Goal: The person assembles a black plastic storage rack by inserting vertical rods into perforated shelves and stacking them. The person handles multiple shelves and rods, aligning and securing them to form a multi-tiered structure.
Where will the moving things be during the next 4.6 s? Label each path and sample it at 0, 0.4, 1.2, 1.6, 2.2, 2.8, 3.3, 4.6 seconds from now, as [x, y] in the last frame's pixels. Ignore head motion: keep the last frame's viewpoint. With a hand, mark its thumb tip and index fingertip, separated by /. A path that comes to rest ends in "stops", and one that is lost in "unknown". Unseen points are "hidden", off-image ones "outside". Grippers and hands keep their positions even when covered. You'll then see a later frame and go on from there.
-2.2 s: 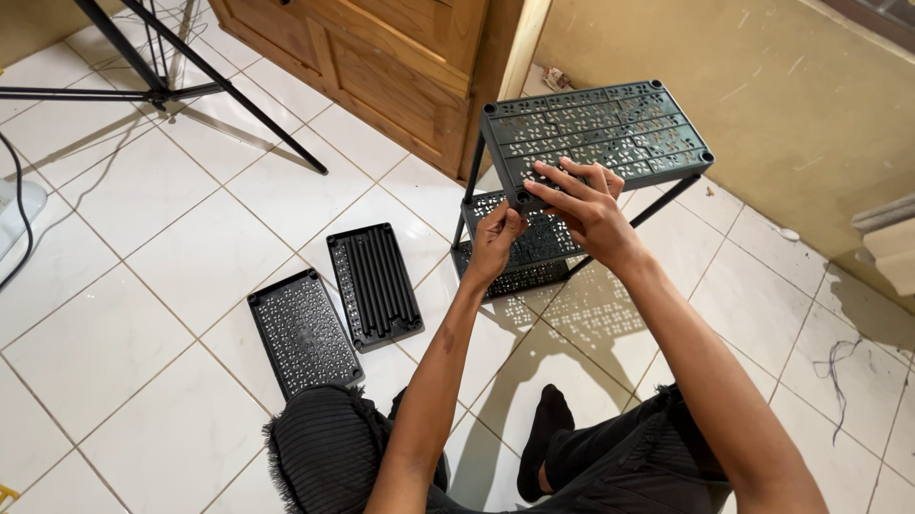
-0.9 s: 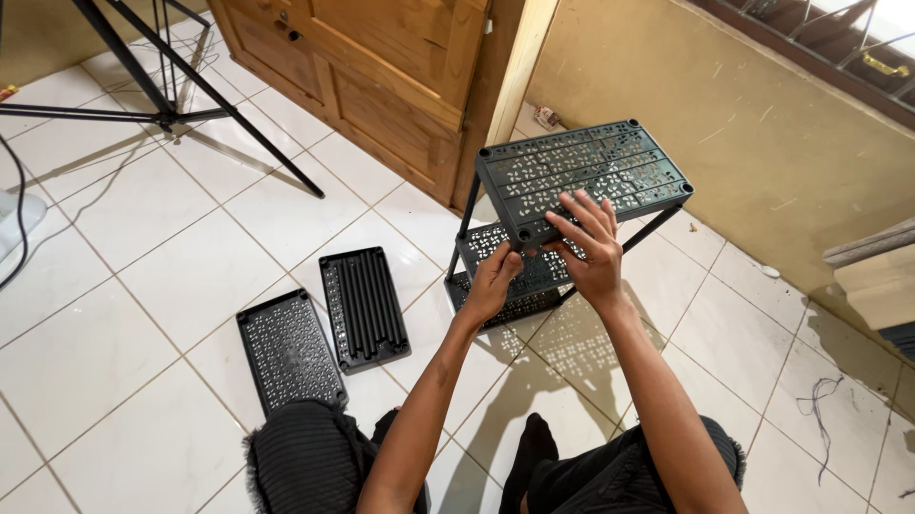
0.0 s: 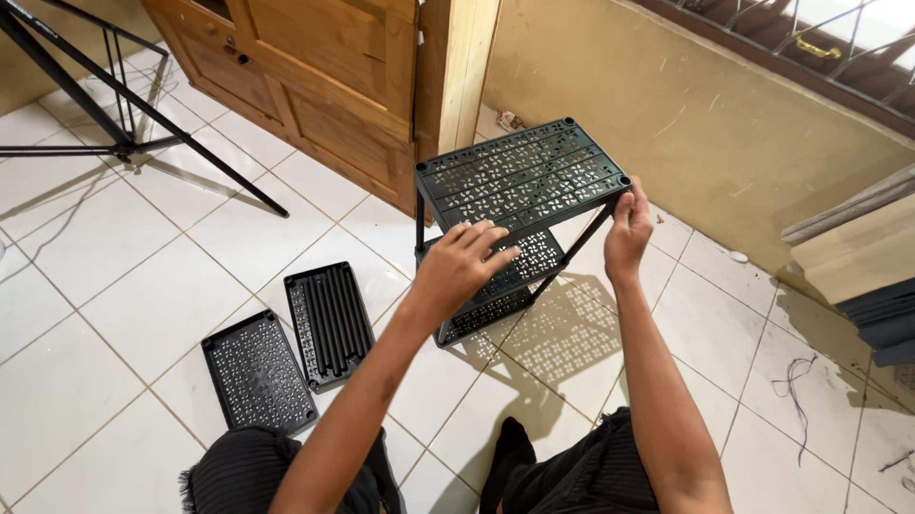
black plastic tiered storage rack: [515, 200] [472, 206] [453, 209] [486, 205] [481, 207] [457, 201] [467, 200] [476, 197]
left hand: [488, 256]/[517, 246] [463, 217]/[447, 202] [504, 286]/[515, 259] [489, 271]/[503, 232] [510, 270]/[490, 226] [399, 233]/[373, 195] [449, 259]/[406, 198] [481, 260]/[496, 232]
right hand: [629, 192]/[636, 176] [576, 217]/[550, 225] [545, 245]/[522, 252] [542, 245]/[521, 251] [586, 222]/[593, 220] [479, 264]/[463, 263] [481, 260]/[468, 259] [483, 258]/[474, 266]

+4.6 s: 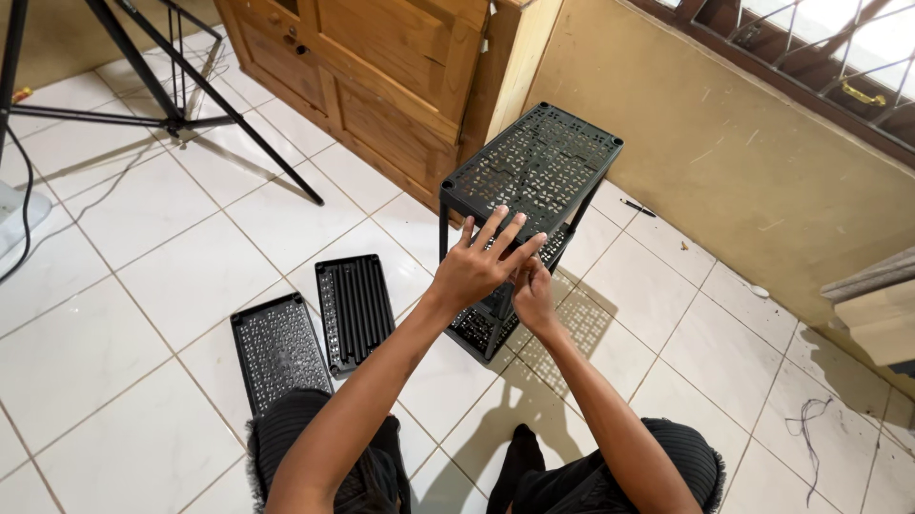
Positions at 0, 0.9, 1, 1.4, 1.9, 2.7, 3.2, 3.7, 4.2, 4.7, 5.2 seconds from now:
black plastic tiered storage rack: [523, 200] [515, 199] [513, 201] [535, 207] [543, 216] [538, 221] [549, 220] [571, 229] [574, 229] [558, 223] [522, 208]
left hand: [521, 261]/[542, 235] [482, 231]/[434, 190] [502, 247]/[456, 206] [487, 237]/[467, 217] [482, 235]/[485, 228] [486, 246]/[496, 242] [483, 235]/[501, 256] [504, 249]/[517, 271] [504, 239]/[515, 264] [482, 232]/[491, 261] [452, 231]/[462, 258]
right hand: [521, 260]/[510, 267] [504, 274]/[503, 259] [508, 276]/[506, 267] [514, 291]/[498, 275] [536, 244]/[547, 205] [541, 249]/[541, 215] [562, 241]/[559, 203] [532, 263]/[525, 227] [535, 254]/[528, 226] [529, 257]/[510, 236] [529, 257]/[525, 227]

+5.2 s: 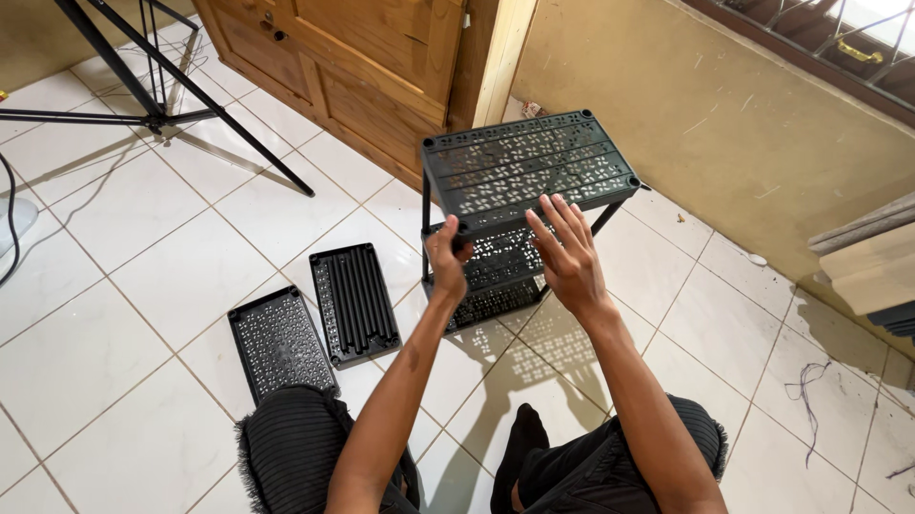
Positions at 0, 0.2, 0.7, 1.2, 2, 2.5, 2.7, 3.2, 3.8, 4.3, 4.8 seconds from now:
black plastic tiered storage rack: [523, 193] [534, 188] [543, 193] [535, 192] [542, 195] [543, 198] [545, 197] [540, 199] [502, 186] stops
left hand: [452, 220]/[464, 247] [488, 228]/[504, 253] [472, 199]/[460, 211] [470, 209]/[482, 209] [483, 221]/[506, 232] [486, 223]/[508, 233] [486, 225]/[507, 231] [480, 215]/[489, 213] [529, 241]/[560, 218] [505, 228]/[534, 202] [521, 235]/[542, 204]
right hand: [533, 243]/[528, 213] [531, 240]/[529, 206] [518, 257]/[533, 211] [548, 246]/[554, 210] [546, 246]/[551, 208] [555, 251]/[599, 193] [558, 249]/[585, 215] [566, 253]/[566, 242] [548, 253]/[538, 241] [553, 229]/[542, 233] [543, 233]/[534, 236]

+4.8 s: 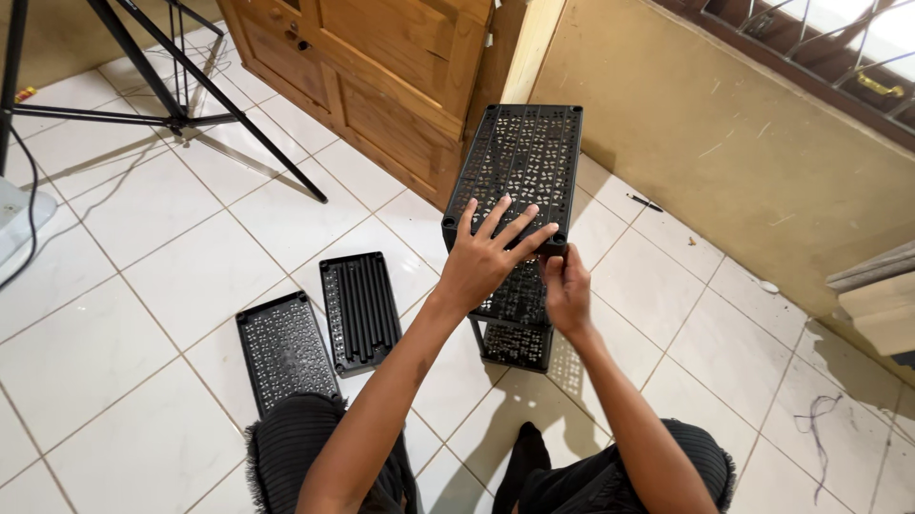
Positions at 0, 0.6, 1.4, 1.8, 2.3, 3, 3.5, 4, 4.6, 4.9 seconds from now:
black plastic tiered storage rack: [515, 203] [520, 212] [528, 208] [524, 209] [537, 211] [519, 211] [525, 210] [548, 212] [540, 220] [545, 224]
left hand: [532, 253]/[554, 225] [531, 262]/[563, 240] [519, 255]/[552, 240] [518, 257]/[548, 240] [518, 260]/[549, 241] [522, 254]/[550, 231] [518, 249]/[545, 229] [510, 244]/[531, 232] [465, 254]/[498, 218] [486, 295]/[506, 221]
right hand: [553, 253]/[544, 256] [559, 261]/[547, 262] [566, 259]/[537, 271] [563, 258]/[532, 274] [557, 261]/[529, 272] [560, 257]/[538, 278] [563, 253]/[527, 261] [542, 259]/[524, 259] [544, 262]/[546, 258] [567, 262]/[596, 242]

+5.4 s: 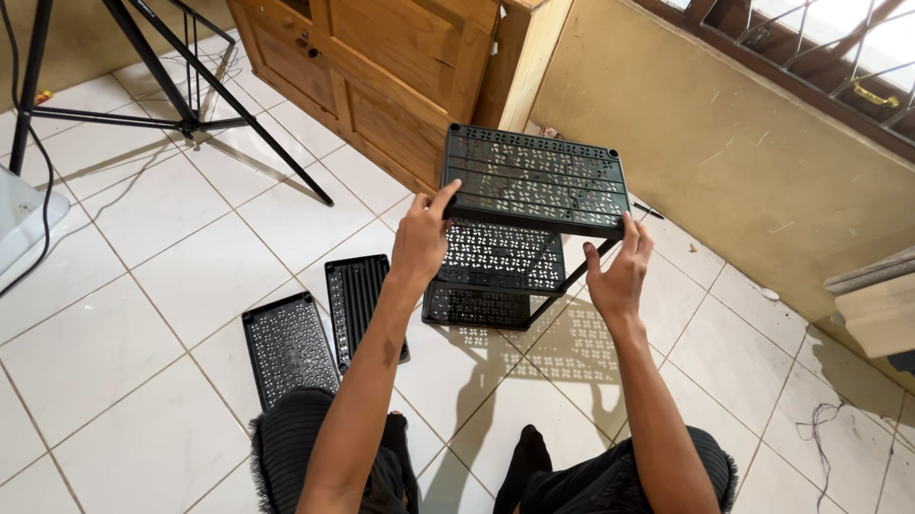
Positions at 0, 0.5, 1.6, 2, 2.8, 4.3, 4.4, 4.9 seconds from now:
black plastic tiered storage rack: [523, 204] [516, 202] [492, 204] [494, 204] [509, 206] [545, 213] [541, 213] [529, 206]
left hand: [446, 222]/[458, 181] [452, 210]/[457, 169] [513, 244]/[551, 223] [517, 242]/[555, 224] [520, 243]/[551, 221] [496, 232]/[504, 240] [494, 235]/[504, 244] [466, 220]/[484, 225]
right hand: [584, 247]/[630, 212] [617, 236]/[595, 238] [566, 254]/[542, 254] [568, 254]/[547, 266] [571, 258]/[542, 260] [559, 256]/[552, 231] [560, 257]/[548, 232] [562, 254]/[606, 222]

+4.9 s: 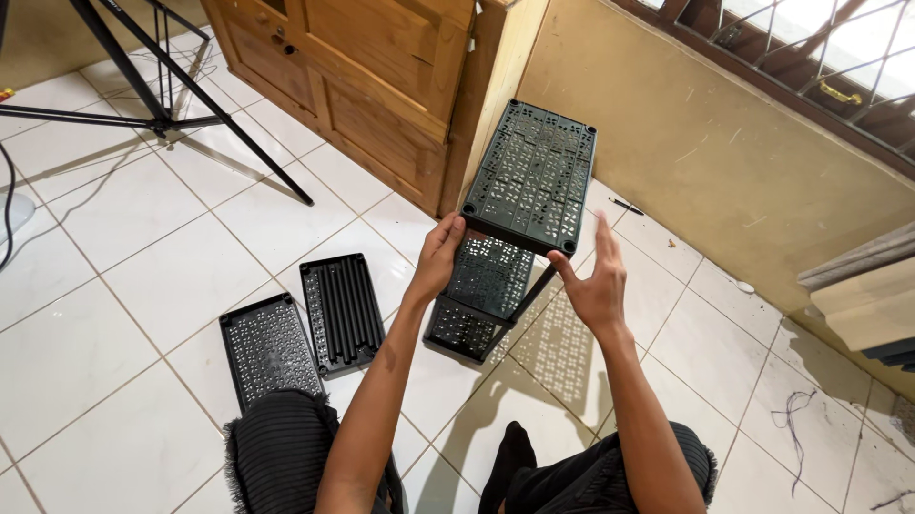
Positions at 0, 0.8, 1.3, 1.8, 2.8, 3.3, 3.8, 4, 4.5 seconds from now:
black plastic tiered storage rack: [520, 206] [533, 211] [541, 212] [539, 213] [539, 213] [540, 214] [523, 212] stops
left hand: [458, 220]/[476, 226] [487, 241]/[501, 249] [496, 245]/[510, 244] [494, 247]/[498, 255] [496, 246]/[499, 247] [499, 247]/[501, 252] [478, 245]/[479, 248] [477, 246]/[479, 248] [464, 238]/[476, 239]
right hand: [555, 253]/[597, 221] [586, 252]/[572, 252] [594, 256]/[581, 254] [592, 259]/[576, 256] [587, 262]/[573, 261] [589, 261]/[573, 261] [562, 267]/[553, 275] [560, 266]/[552, 276] [560, 264]/[541, 270]

